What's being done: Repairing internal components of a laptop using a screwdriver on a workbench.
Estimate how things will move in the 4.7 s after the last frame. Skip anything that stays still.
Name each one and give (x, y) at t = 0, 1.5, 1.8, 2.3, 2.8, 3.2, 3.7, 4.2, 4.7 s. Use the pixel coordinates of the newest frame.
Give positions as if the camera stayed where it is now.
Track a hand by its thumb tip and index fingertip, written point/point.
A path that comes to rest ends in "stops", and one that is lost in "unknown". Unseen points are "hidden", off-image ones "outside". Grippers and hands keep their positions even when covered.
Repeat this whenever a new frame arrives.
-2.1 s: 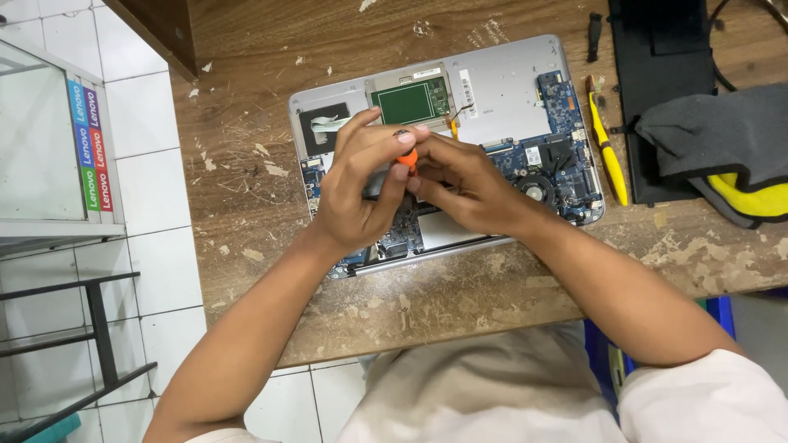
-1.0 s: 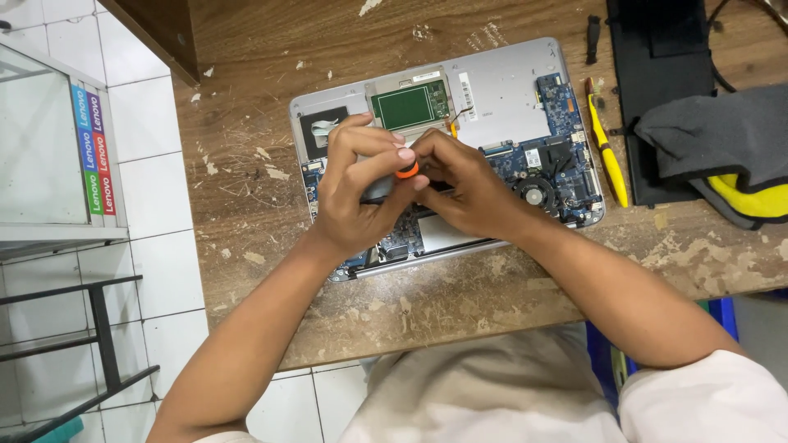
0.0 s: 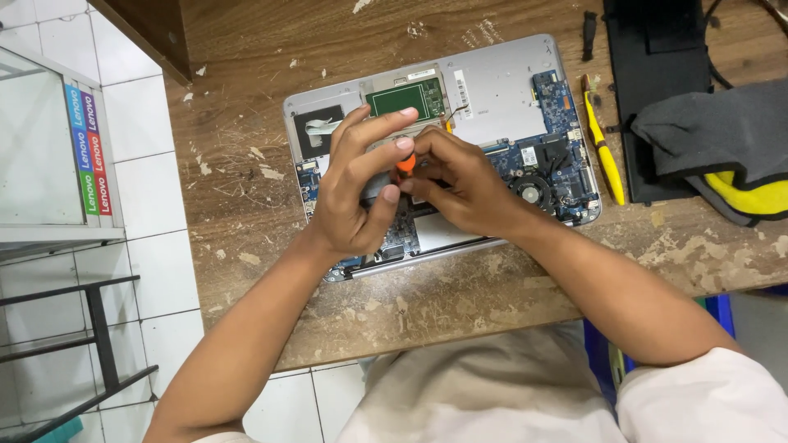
left hand: (395, 190)/(414, 146) (401, 194)/(418, 140) (400, 190)/(420, 133) (405, 192)/(425, 131) stops

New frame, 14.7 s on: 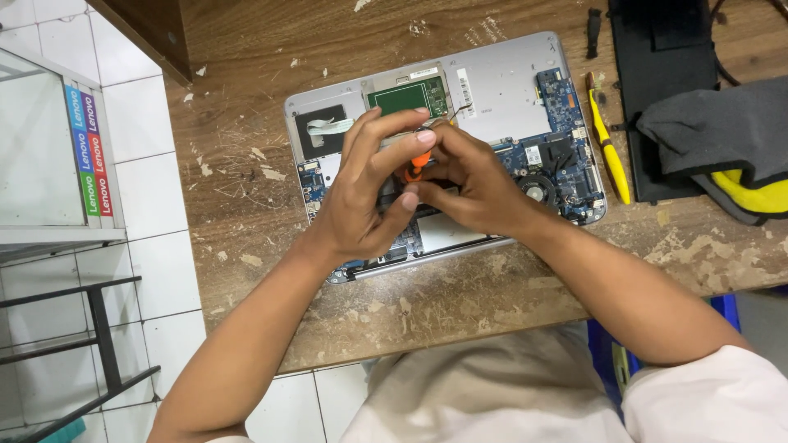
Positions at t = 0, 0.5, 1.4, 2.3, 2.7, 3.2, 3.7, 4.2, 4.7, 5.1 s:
orange and black screwdriver: (420, 160) (420, 159) (418, 157) (419, 158) (417, 158) (415, 155) (378, 143) (388, 151) (390, 154) (393, 157)
left hand: (416, 196)/(434, 134) (416, 198)/(434, 135) (414, 199)/(433, 134) (413, 198)/(431, 133) (414, 198)/(433, 134) (412, 189)/(427, 130) (387, 154)/(353, 114) (397, 161)/(374, 127) (399, 164)/(378, 133) (403, 167)/(381, 133)
right hand: (410, 186)/(405, 158) (413, 180)/(409, 159) (418, 172)/(398, 161) (416, 173)/(395, 162) (422, 169)/(398, 162) (421, 167)/(409, 141) (444, 203)/(434, 179) (444, 205)/(434, 175) (445, 208)/(433, 177) (442, 200)/(432, 171)

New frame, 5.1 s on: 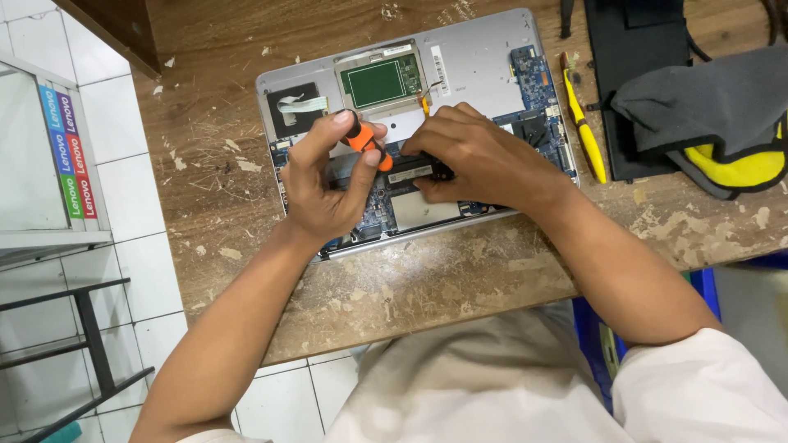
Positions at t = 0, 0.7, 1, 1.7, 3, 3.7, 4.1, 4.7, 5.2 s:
orange and black screwdriver: (364, 140) (375, 151) (376, 152) (378, 158) (385, 163) (377, 154) (379, 157) (378, 166) (387, 168)
left hand: (376, 151)/(350, 115) (381, 160)/(371, 127) (383, 162)/(374, 130) (383, 167)/(380, 141) (399, 164)/(397, 146) (393, 163)/(382, 132) (390, 162)/(380, 141) (403, 171)/(379, 149) (383, 208)/(393, 153)
right hand: (421, 185)/(410, 155) (419, 181)/(407, 151) (418, 179)/(405, 149) (417, 177)/(401, 144) (418, 177)/(397, 141) (417, 177)/(401, 146) (415, 178)/(401, 150) (394, 189)/(388, 152) (386, 181)/(372, 161)

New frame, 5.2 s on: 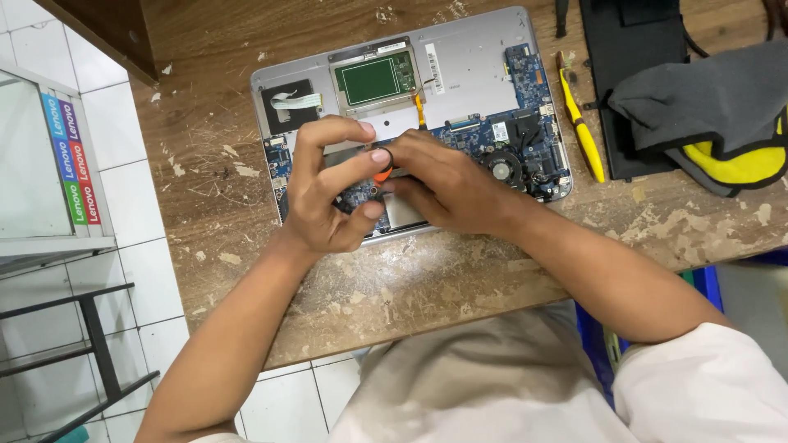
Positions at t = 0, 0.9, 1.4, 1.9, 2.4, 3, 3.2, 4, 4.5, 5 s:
orange and black screwdriver: (382, 172) (432, 123) (432, 127) (427, 140) (426, 138) (446, 99) (442, 102) (427, 124) stops
left hand: (377, 212)/(387, 158) (405, 177)/(406, 147) (408, 186)/(407, 155) (410, 187)/(408, 153) (410, 188)/(407, 153) (412, 193)/(410, 156) stops
right hand: (382, 185)/(366, 165) (422, 155)/(427, 88) (422, 156)/(425, 96) (433, 163)/(417, 121) (428, 169)/(410, 108) (435, 122)/(448, 56) (431, 129)/(442, 61) (412, 149)/(418, 97) (423, 140)/(418, 86) (430, 141)/(416, 85)

